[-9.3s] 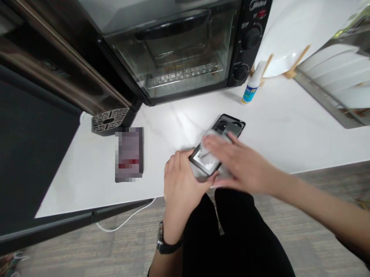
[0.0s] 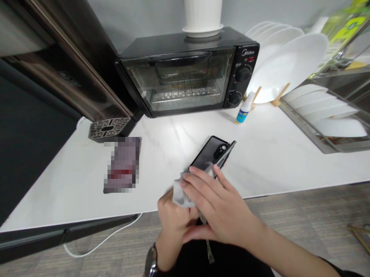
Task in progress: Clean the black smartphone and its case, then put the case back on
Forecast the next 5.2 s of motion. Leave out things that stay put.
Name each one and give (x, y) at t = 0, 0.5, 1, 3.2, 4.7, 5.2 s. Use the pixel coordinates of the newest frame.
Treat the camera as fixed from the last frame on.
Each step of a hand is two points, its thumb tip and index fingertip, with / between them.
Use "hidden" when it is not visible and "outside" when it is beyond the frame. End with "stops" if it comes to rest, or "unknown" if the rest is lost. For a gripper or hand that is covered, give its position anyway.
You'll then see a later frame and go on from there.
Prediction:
black smartphone: hidden (205, 181) (200, 177) hidden hidden (212, 142)
light grey cleaning cloth: (185, 192) (203, 173) (204, 169) (212, 142) (212, 126) (212, 119)
right hand: (184, 229)/(185, 180) (200, 206)/(203, 159) (196, 194)/(194, 165) (208, 136)/(201, 124) (207, 137)/(207, 112) (207, 127)/(209, 110)

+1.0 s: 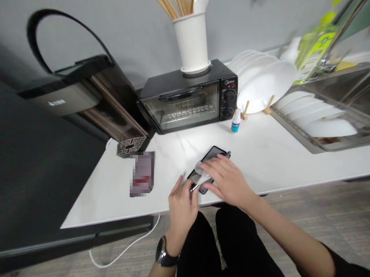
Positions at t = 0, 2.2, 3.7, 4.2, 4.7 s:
black smartphone: (202, 181) hidden hidden (210, 151) (210, 145)
light grey cleaning cloth: (203, 174) (204, 153) (203, 142) (203, 137) (204, 136)
right hand: (198, 193)/(196, 171) (201, 149)/(196, 141) (200, 150)/(200, 131) (199, 143)/(201, 130) (203, 138)/(202, 129)

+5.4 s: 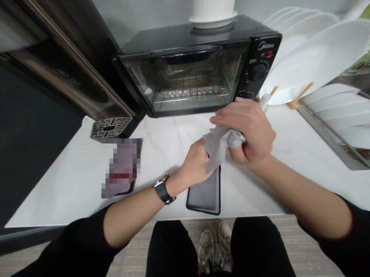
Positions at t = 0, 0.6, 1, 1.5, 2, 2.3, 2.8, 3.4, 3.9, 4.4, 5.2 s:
black smartphone: (222, 135) (224, 130) (225, 131) (223, 130) (221, 131) (219, 137) (219, 136) (218, 131) (217, 132) (218, 135) (218, 128)
light grey cleaning cloth: (220, 144) (221, 112) (222, 120) (216, 117) (218, 119) (227, 122) (225, 120) (217, 117) (216, 119) (222, 118) (221, 110)
left hand: (221, 151)/(222, 151) (217, 149)/(220, 150) (216, 150)/(219, 148) (215, 149)/(217, 147) (215, 148)/(220, 145) (215, 149)/(220, 145) (216, 151)/(222, 144) (215, 150)/(221, 144) (217, 149)/(222, 144) (217, 150)/(220, 147) (217, 148)/(221, 141)
right hand: (229, 136)/(211, 126) (221, 119)/(216, 106) (223, 118)/(217, 106) (224, 115)/(217, 103) (227, 112)/(219, 107) (226, 123)/(216, 110) (226, 122)/(213, 112) (221, 117)/(216, 109) (220, 120)/(215, 108) (222, 125)/(214, 117) (221, 115)/(218, 105)

